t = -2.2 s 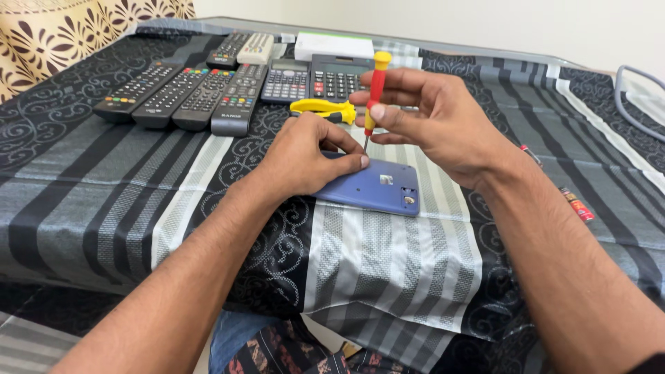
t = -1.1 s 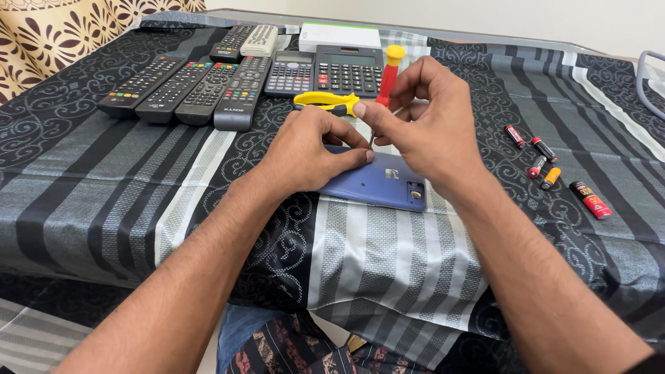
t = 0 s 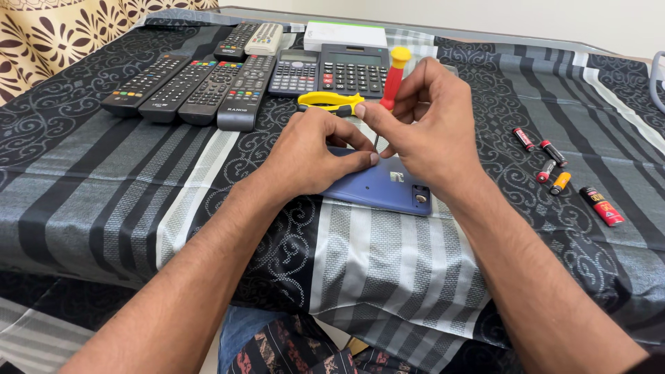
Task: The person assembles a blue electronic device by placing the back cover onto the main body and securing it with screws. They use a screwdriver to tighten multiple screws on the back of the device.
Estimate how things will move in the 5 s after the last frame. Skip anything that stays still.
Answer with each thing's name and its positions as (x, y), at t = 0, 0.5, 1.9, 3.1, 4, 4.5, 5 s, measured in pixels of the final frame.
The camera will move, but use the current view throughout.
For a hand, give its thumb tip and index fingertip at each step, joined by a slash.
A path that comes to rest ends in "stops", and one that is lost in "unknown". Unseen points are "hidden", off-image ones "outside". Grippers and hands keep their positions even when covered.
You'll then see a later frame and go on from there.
left hand: (373, 161)/(369, 153) (374, 161)/(370, 153) (372, 163)/(372, 154) (369, 184)/(369, 151) (368, 163)/(368, 153) (368, 176)/(377, 146) (370, 159)/(371, 153)
right hand: (364, 104)/(392, 96) (385, 107)/(368, 86) (383, 103)/(377, 90) (379, 106)/(388, 96) (382, 104)/(369, 83) (372, 105)/(397, 103) (380, 109)/(375, 87)

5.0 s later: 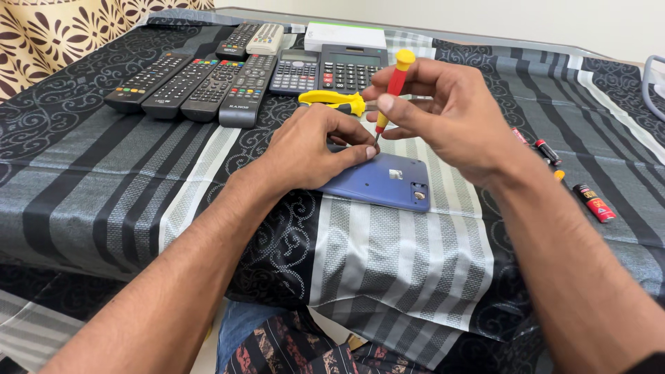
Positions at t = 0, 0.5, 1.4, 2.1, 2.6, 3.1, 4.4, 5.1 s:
blue smartphone: (374, 179) (372, 179) (373, 179) (374, 177) (374, 178) (370, 175) (366, 132) (364, 134)
red and yellow screwdriver: (392, 96) (394, 93) (389, 89) (404, 153) stops
left hand: (371, 153)/(372, 148) (360, 175)/(368, 150) (363, 175)/(372, 151) (360, 174)/(358, 147) (359, 175)/(357, 138) (365, 182)/(359, 134) (350, 112)/(351, 107) (353, 144)/(348, 129)
right hand: (383, 103)/(377, 82) (380, 108)/(373, 92) (375, 94)/(381, 81) (408, 150)/(408, 142) (400, 136)/(404, 127) (417, 110)/(420, 113) (449, 115)/(432, 124) (420, 107)/(413, 115)

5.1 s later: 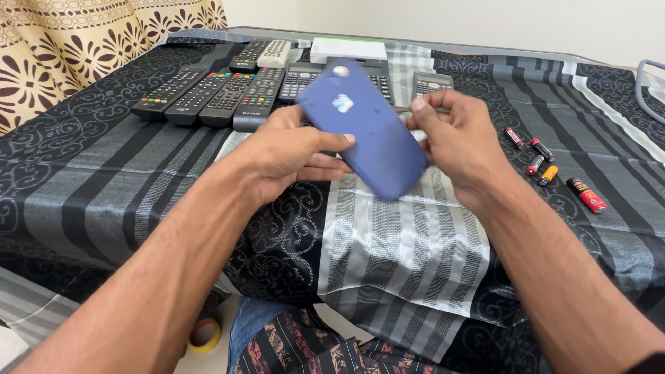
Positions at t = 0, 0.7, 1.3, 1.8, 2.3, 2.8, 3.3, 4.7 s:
blue smartphone: (363, 129) (354, 169) (355, 163) (368, 162) (366, 159) (366, 160) (365, 159) (349, 173)
red and yellow screwdriver: (394, 137) (394, 137) (394, 137) (394, 137) (394, 137) (394, 137) (394, 137) (425, 91)
left hand: (353, 137)/(348, 126) (320, 153)/(304, 130) (319, 154)/(302, 135) (409, 179)/(389, 143) (406, 183)/(388, 145) (408, 184)/(388, 147) (406, 185)/(387, 147) (393, 155)/(384, 137)
right hand: (414, 103)/(408, 112) (389, 134)/(390, 137) (421, 137)/(419, 136) (416, 145)/(412, 145) (410, 149)/(408, 144) (413, 148)/(413, 143) (411, 157)/(410, 148) (429, 94)/(429, 95)

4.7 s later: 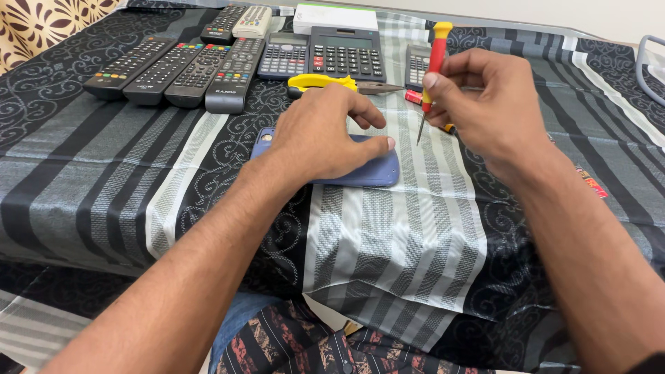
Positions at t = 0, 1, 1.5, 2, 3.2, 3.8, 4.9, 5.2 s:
red and yellow screwdriver: (432, 78) (417, 78) (411, 80) (413, 82) (423, 84) (413, 76) stops
left hand: (387, 147)/(376, 126) (385, 155)/(386, 139) (384, 154)/(381, 141) (386, 150)/(380, 144) (391, 148)/(383, 142) stops
right hand: (428, 79)/(428, 79) (414, 81)/(411, 75) (406, 90)/(407, 80) (394, 97)/(421, 88) (393, 91)/(423, 98) (406, 91)/(404, 70) (410, 88)/(403, 69) (389, 97)/(423, 85)

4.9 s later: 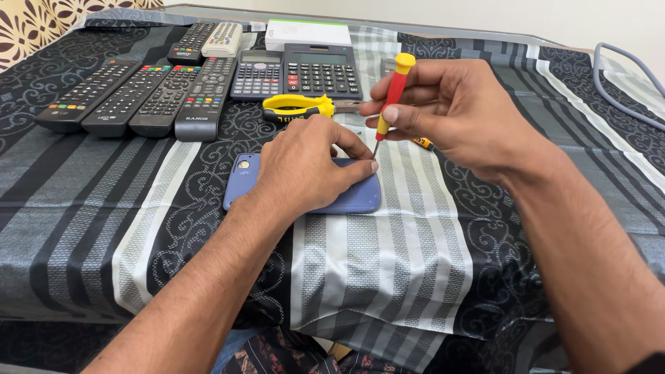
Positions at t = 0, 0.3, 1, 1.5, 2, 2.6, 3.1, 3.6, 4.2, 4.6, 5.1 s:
left hand: (373, 170)/(365, 165) (373, 172)/(365, 163) (369, 175)/(362, 166) (365, 188)/(365, 167) (372, 174)/(365, 168) stops
right hand: (386, 115)/(377, 93) (364, 123)/(399, 109) (385, 115)/(370, 96) (369, 118)/(397, 108) (376, 114)/(379, 89) (370, 119)/(383, 107) (375, 110)/(373, 91) (384, 116)/(381, 101) (367, 129)/(370, 98) (371, 121)/(359, 110) (361, 131)/(383, 117)

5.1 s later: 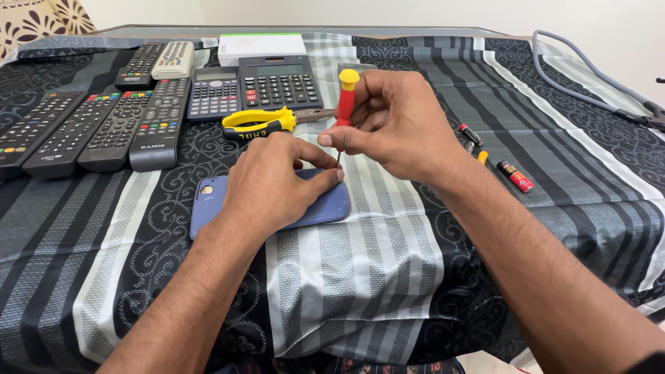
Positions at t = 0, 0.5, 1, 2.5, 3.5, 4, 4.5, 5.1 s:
blue smartphone: (288, 208) (288, 207) (287, 207) (292, 206) (285, 208) (297, 200) (289, 183) (279, 184)
red and yellow screwdriver: (344, 113) (342, 115) (348, 113) (335, 112) (354, 115) (372, 156) (355, 160) (364, 174)
left hand: (339, 179)/(332, 168) (339, 178)/(331, 170) (341, 177)/(332, 168) (340, 178)/(334, 170) (333, 189)/(331, 169) (335, 209)/(316, 162) (325, 199)/(297, 165) (318, 189)/(300, 160)
right hand: (324, 139)/(344, 123) (340, 122)/(324, 88) (330, 121)/(347, 109) (332, 126)/(321, 102) (346, 117)/(344, 99) (364, 153)/(376, 137) (353, 163)/(363, 153) (335, 142)/(336, 134)

